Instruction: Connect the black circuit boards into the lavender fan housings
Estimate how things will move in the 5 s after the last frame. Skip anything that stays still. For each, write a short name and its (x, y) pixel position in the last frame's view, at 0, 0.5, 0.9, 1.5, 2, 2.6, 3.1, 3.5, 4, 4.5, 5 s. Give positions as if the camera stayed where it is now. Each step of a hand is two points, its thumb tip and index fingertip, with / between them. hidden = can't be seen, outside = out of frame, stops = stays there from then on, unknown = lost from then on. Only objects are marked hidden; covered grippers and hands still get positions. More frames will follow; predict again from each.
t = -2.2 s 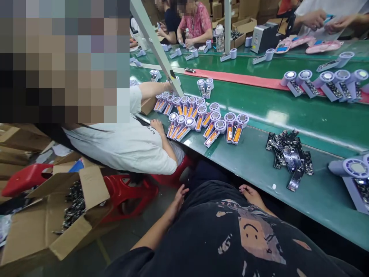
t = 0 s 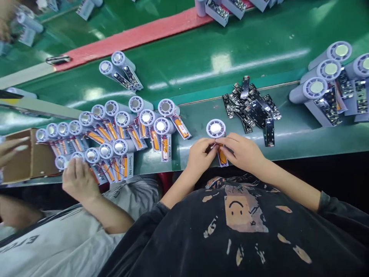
black circuit board: hidden hidden hidden hidden (242, 105) (195, 140) (201, 149) (200, 153) (204, 152) (206, 151) (208, 155)
left hand: (216, 145)/(219, 143) (210, 146)/(213, 145) (209, 147)/(211, 147) (221, 151)/(222, 147) (237, 114)/(243, 109) (207, 144)/(202, 140) (213, 151)/(209, 154) (207, 155)/(204, 154) (206, 151)/(209, 156) (208, 153)/(212, 149) (210, 157)/(215, 151)
right hand: (223, 146)/(217, 143) (225, 142)/(224, 144) (226, 143)/(226, 146) (221, 149)/(219, 149) (219, 151)/(218, 153) (217, 147)/(216, 150) (212, 150)/(213, 153) (214, 149)/(213, 152) (211, 149)/(212, 152) (210, 149)/(214, 153) (212, 149)/(212, 149)

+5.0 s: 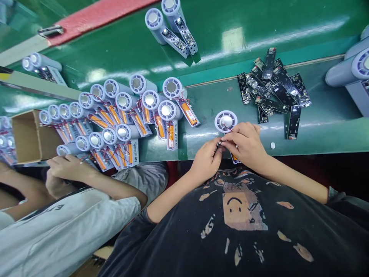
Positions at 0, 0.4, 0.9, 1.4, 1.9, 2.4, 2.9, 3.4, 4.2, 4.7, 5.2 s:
left hand: (220, 148)/(226, 142) (218, 148)/(220, 139) (221, 146)/(219, 138) (222, 148)/(219, 149) (221, 146)/(219, 147) (221, 147)/(219, 144) (218, 144)/(214, 135) (221, 146)/(219, 139) (216, 145)/(214, 137) (219, 145)/(221, 148) (226, 146)/(223, 146)
right hand: (223, 140)/(223, 140) (237, 137)/(232, 132) (224, 147)/(223, 147) (224, 146)/(224, 149) (223, 145)/(221, 145) (226, 145)/(220, 146) (227, 141)/(225, 143) (226, 139)/(229, 146) (235, 146)/(233, 137) (230, 145)/(228, 145) (230, 143)/(228, 145)

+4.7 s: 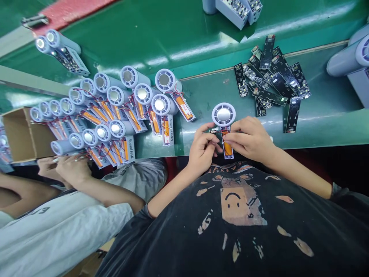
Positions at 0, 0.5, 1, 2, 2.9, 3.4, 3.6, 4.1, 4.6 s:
lavender fan housing: (225, 127) (225, 126) (225, 125) (225, 125) (225, 126) (230, 123) (233, 126) (232, 128) (232, 128)
black circuit board: (213, 136) (210, 143) (214, 139) (217, 137) (221, 150) (237, 154) (237, 152) (233, 148) (233, 148)
left hand: (215, 140)/(217, 142) (222, 141)/(219, 141) (221, 141)/(220, 142) (220, 139)/(220, 132) (215, 168)/(226, 130) (232, 147)/(240, 134) (227, 139)/(232, 140) (220, 139)/(225, 137) (226, 141)/(225, 139)
right hand: (226, 139)/(224, 140) (226, 138)/(225, 140) (222, 141)/(221, 140) (222, 134)/(222, 139) (224, 153)/(234, 151) (229, 153)/(231, 161) (231, 153)/(228, 158) stops

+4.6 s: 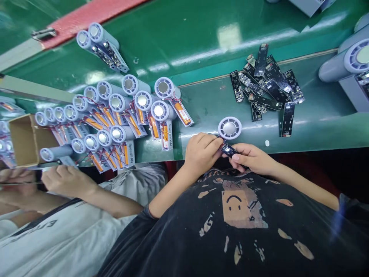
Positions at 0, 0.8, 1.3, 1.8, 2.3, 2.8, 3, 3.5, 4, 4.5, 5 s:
lavender fan housing: (228, 132) (224, 136) (225, 131) (225, 135) (229, 130) (228, 136) (230, 137) (228, 138) (231, 139) (232, 139) (269, 115)
black circuit board: (230, 152) (229, 149) (227, 144) (236, 147) (233, 141) (235, 141) (240, 143) (238, 140) (245, 142) (243, 141) (283, 125)
left hand: (223, 145)/(223, 143) (218, 147)/(221, 144) (219, 138)/(217, 144) (217, 149)/(221, 142) (222, 143)/(222, 138) (225, 131)/(240, 127) (226, 137)/(229, 127) (228, 139)/(229, 127) (234, 141)/(234, 137) (233, 144)/(238, 130) (219, 146)/(221, 126)
right hand: (228, 157)/(226, 160) (226, 150)/(227, 158) (225, 146)/(225, 150) (233, 151)/(231, 140) (237, 146)/(233, 139) (242, 145)/(236, 139) (247, 148)/(240, 140) (244, 144)/(236, 138) (245, 146)/(238, 142) (245, 147)/(238, 143) (282, 134)/(277, 124)

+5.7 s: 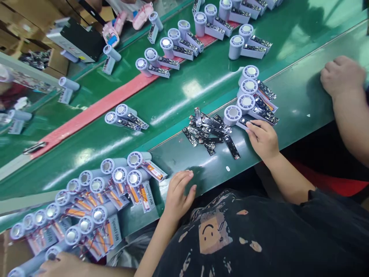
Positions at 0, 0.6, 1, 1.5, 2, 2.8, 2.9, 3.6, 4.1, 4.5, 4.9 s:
pair of lavender fans with circuit boards: (126, 118) (131, 113) (136, 111) (140, 110) (140, 104) (283, 83) (302, 65) (277, 75) (286, 69) (286, 69) hidden
lavender fan housing: (145, 164) (145, 164) (145, 164) (145, 164) (145, 164) (145, 164) (145, 164) (145, 164) (145, 164) (145, 164) (148, 156)
pair of lavender fan housings: (132, 185) (132, 185) (132, 185) (132, 185) (132, 185) (132, 185) (132, 185) (132, 185) (132, 185) (132, 185) (137, 174)
left hand: (192, 183)/(195, 174) (150, 112)/(142, 116) (151, 118)/(145, 119) (153, 117)/(146, 117) (155, 113)/(149, 112) (281, 112)/(275, 103) (309, 90)/(301, 88) (320, 67)/(304, 68) unknown
right hand: (249, 129)/(245, 124) (251, 130)/(256, 119) (254, 129)/(255, 121) (255, 129)/(252, 124) (247, 131)/(246, 125) (279, 147)/(287, 127) (295, 146)/(301, 129) (323, 175)/(327, 162) (284, 169)/(281, 155) (227, 176)/(223, 169) (168, 171)/(157, 158)

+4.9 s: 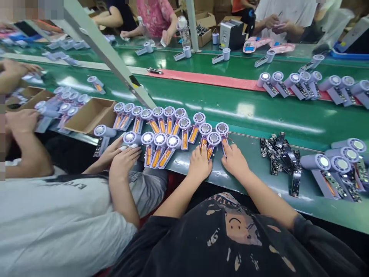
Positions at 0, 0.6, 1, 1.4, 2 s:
lavender fan housing: (224, 136) (256, 151) (256, 151) stops
pair of lavender fan housings: (209, 141) (239, 151) stops
pair of lavender fan housings: (190, 128) (190, 124) (194, 125) (222, 138) (221, 140)
left hand: (209, 160)/(205, 145) (200, 140)/(193, 128) (199, 139)/(194, 132) (219, 154)/(218, 143) (171, 156)/(156, 148)
right hand: (225, 157)/(224, 142) (243, 170)/(250, 156) (252, 177)/(255, 165) (253, 179)/(256, 169) (249, 180)/(250, 169)

